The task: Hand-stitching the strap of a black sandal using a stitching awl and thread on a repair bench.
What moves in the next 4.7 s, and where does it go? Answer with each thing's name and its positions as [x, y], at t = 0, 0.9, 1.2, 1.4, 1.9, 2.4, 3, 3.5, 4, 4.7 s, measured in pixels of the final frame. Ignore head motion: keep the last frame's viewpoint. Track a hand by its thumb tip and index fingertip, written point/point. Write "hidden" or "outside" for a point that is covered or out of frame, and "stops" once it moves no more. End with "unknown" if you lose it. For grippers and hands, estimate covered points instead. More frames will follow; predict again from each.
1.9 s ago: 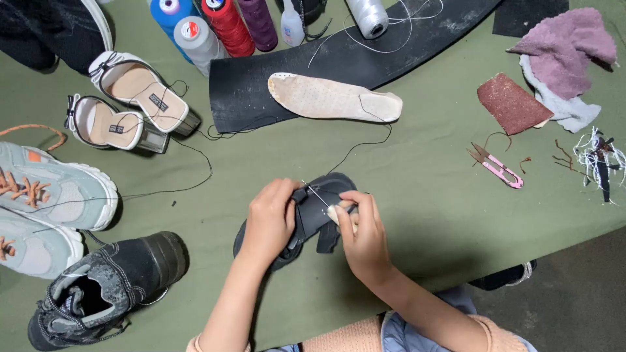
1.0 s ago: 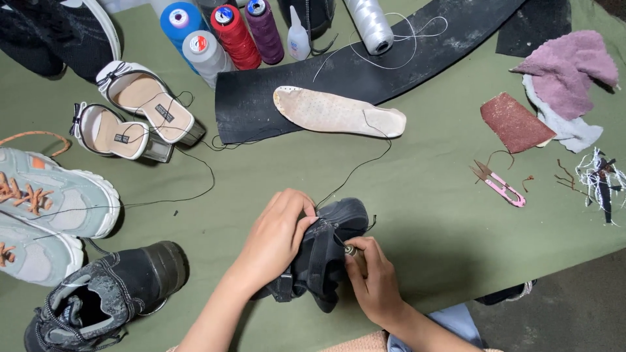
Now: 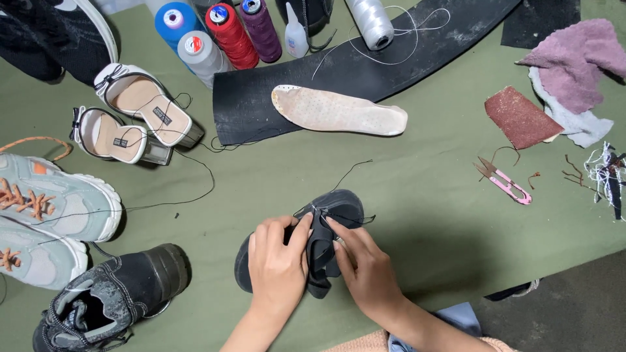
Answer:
black strap sandal: [313, 240] [319, 231] [321, 228] [321, 229] [319, 230] [319, 231] [316, 233] [318, 235] [318, 234] [309, 237]
wooden-handled stitching awl: [338, 240] [330, 219] [330, 219] [329, 219] [333, 223] [345, 230] [335, 231] [344, 234] [352, 239] [364, 233]
black stitching thread: [344, 176] [348, 172] [349, 172] [349, 173] [350, 174] [354, 183] [345, 189] [338, 187] [341, 184] [343, 183]
left hand: [304, 230]/[307, 215] [301, 194]/[310, 197] [299, 189]/[303, 199] [299, 186]/[303, 196] [300, 186]/[303, 193] [300, 187]/[306, 189] [299, 188]/[302, 184] [301, 188]/[302, 181] [307, 187]/[302, 178] [297, 230]/[320, 212]
right hand: [338, 245]/[330, 221] [334, 234]/[330, 212] [336, 233]/[331, 214] [363, 234]/[334, 214] [339, 237]/[336, 217] [347, 230]/[333, 223] [341, 241]/[336, 224] [348, 241]/[338, 227] [354, 248]/[348, 229] [357, 245]/[352, 224]

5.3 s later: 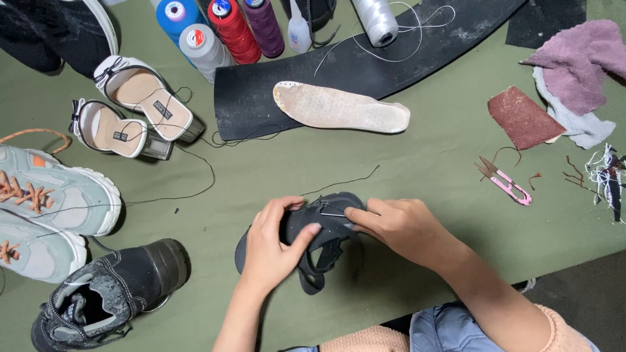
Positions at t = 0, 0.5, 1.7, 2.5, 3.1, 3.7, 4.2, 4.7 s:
black strap sandal: [311, 233] [304, 227] [297, 236] [300, 231] [302, 231] [301, 235] [299, 235] [293, 241]
wooden-handled stitching awl: [350, 217] [343, 212] [343, 213] [349, 209] [351, 218] [344, 225] [340, 232] [372, 232]
black stitching thread: [342, 182] [342, 182] [342, 182] [342, 182] [341, 186] [337, 187] [326, 190] [308, 196]
left hand: [319, 229]/[303, 202] [301, 194]/[299, 198] [284, 190]/[308, 185] [305, 192]/[292, 213] [308, 196]/[301, 202] [305, 197]/[298, 194] [307, 206]/[291, 210] [273, 224]/[286, 226]
right hand: [352, 223]/[353, 217] [348, 216]/[350, 211] [353, 213]/[347, 209] [350, 210]/[346, 208] [355, 218]/[347, 211] [352, 223]/[344, 215] [349, 234]/[340, 225] [394, 228]/[373, 225]

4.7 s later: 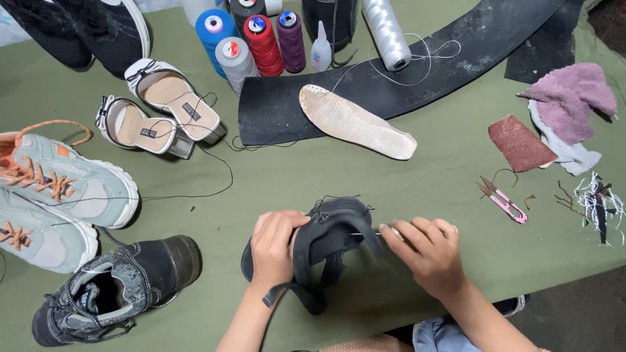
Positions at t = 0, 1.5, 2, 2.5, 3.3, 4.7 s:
black strap sandal: [311, 240] [318, 261] [317, 239] [309, 236] [313, 233] [324, 236]
wooden-handled stitching awl: [389, 233] [437, 234] stops
black stitching thread: [323, 200] hidden [349, 194] [336, 180] [336, 211] [333, 214]
left hand: [294, 222]/[305, 225] [340, 266]/[344, 259] [320, 215]/[320, 216] [329, 194]/[307, 201] [311, 198]/[291, 192] [326, 222]/[322, 223]
right hand: [405, 233]/[385, 230] [364, 228]/[348, 208] [358, 174]/[357, 172] [352, 233]/[353, 220] [350, 216]/[353, 214] [342, 231]/[345, 235]

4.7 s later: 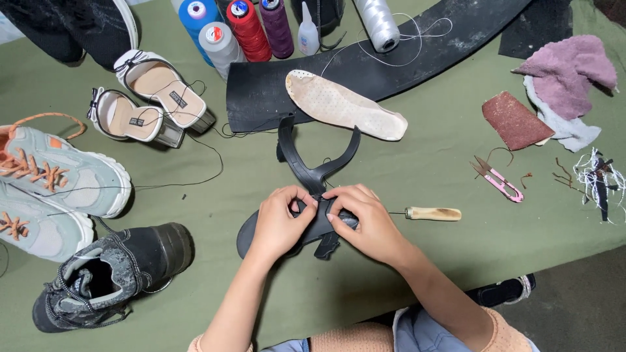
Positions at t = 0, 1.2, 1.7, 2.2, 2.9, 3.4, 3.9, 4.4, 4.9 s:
black strap sandal: [313, 221] [306, 223] [304, 225] [311, 221] [304, 220] [309, 222] [301, 223] [300, 232] [301, 237]
black stitching thread: [323, 199] [329, 194] [331, 199] [321, 205] [320, 216] [319, 207] [316, 214] [389, 224] [349, 172]
left hand: [315, 207]/[312, 209] [306, 187]/[316, 170] [324, 209]/[331, 173] [301, 223]/[306, 204] [313, 232]/[305, 245] [305, 216]/[306, 231] [301, 236]/[301, 247] [307, 251]/[306, 260] [311, 248]/[311, 254]
right hand: [330, 216]/[333, 219] [348, 192]/[349, 199] [350, 197]/[346, 206] [355, 193]/[350, 187] [328, 215]/[333, 195] [330, 212]/[332, 196] [340, 198]/[320, 193] [373, 215]/[383, 234] [392, 97]/[386, 119]

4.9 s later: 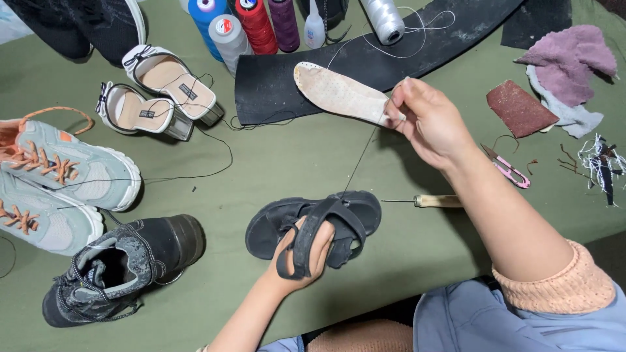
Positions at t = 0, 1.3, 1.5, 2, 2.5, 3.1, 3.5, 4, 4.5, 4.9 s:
black strap sandal: [313, 225] [311, 215] [313, 214] [311, 212] [312, 211] [313, 216] [321, 261] [322, 256] [320, 258] [323, 264]
black stitching thread: [362, 156] [372, 125] [372, 125] [372, 125] [372, 125] [371, 134] [401, 209] [392, 216] [366, 233] [372, 235]
left hand: [324, 235]/[324, 241] [310, 194]/[326, 198] [315, 196]/[315, 209] [319, 199]/[325, 203] [311, 194]/[317, 209] [319, 203]/[320, 217] [333, 294]/[343, 287] [348, 278]/[352, 284] [356, 281]/[358, 275] [348, 285]/[345, 297]
right hand: [404, 82]/[398, 104] [365, 169]/[357, 162] [340, 180]/[344, 174] [338, 183]/[337, 182] [350, 179]/[337, 185] [360, 181]/[360, 187] [426, 175]/[427, 194] [395, 198]/[396, 225] [377, 210]/[378, 234] [361, 164]/[362, 186]

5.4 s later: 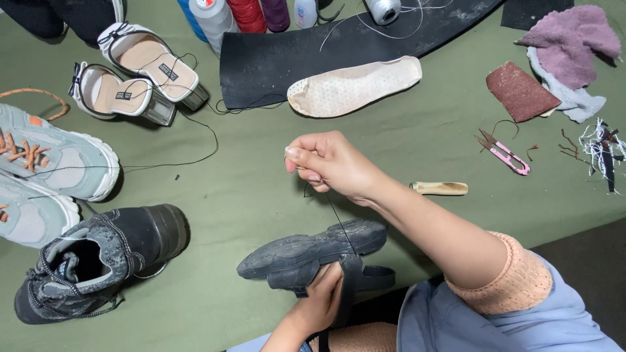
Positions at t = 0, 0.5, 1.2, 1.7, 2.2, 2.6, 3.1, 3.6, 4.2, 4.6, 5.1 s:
black strap sandal: [313, 256] [294, 271] [312, 257] [314, 258] [314, 208] [304, 208] stops
wooden-handled stitching awl: [434, 188] [434, 188] [434, 188] [419, 193] [457, 198] [374, 228] [328, 189] [326, 188] [320, 182] [323, 183] hidden
black stitching thread: [338, 219] [339, 221] [341, 223] [376, 160] stops
left hand: [342, 277]/[336, 288] [343, 274]/[352, 264] [342, 276]/[342, 283] [320, 317]/[326, 296] [298, 183]/[313, 185] [305, 172]/[304, 180] [302, 171]/[302, 177] [293, 184]/[301, 178] [295, 174]/[303, 173] [298, 174]/[303, 176] [302, 177]/[303, 182]
right hand: [287, 151]/[294, 172] [277, 241]/[286, 268] [297, 177]/[302, 199] [410, 218]/[409, 190] [457, 203]/[450, 178] [367, 226]/[350, 206] [339, 205]/[330, 190] [337, 208]/[329, 191] [331, 201]/[325, 193] [337, 202]/[327, 190] [339, 205]/[333, 192]

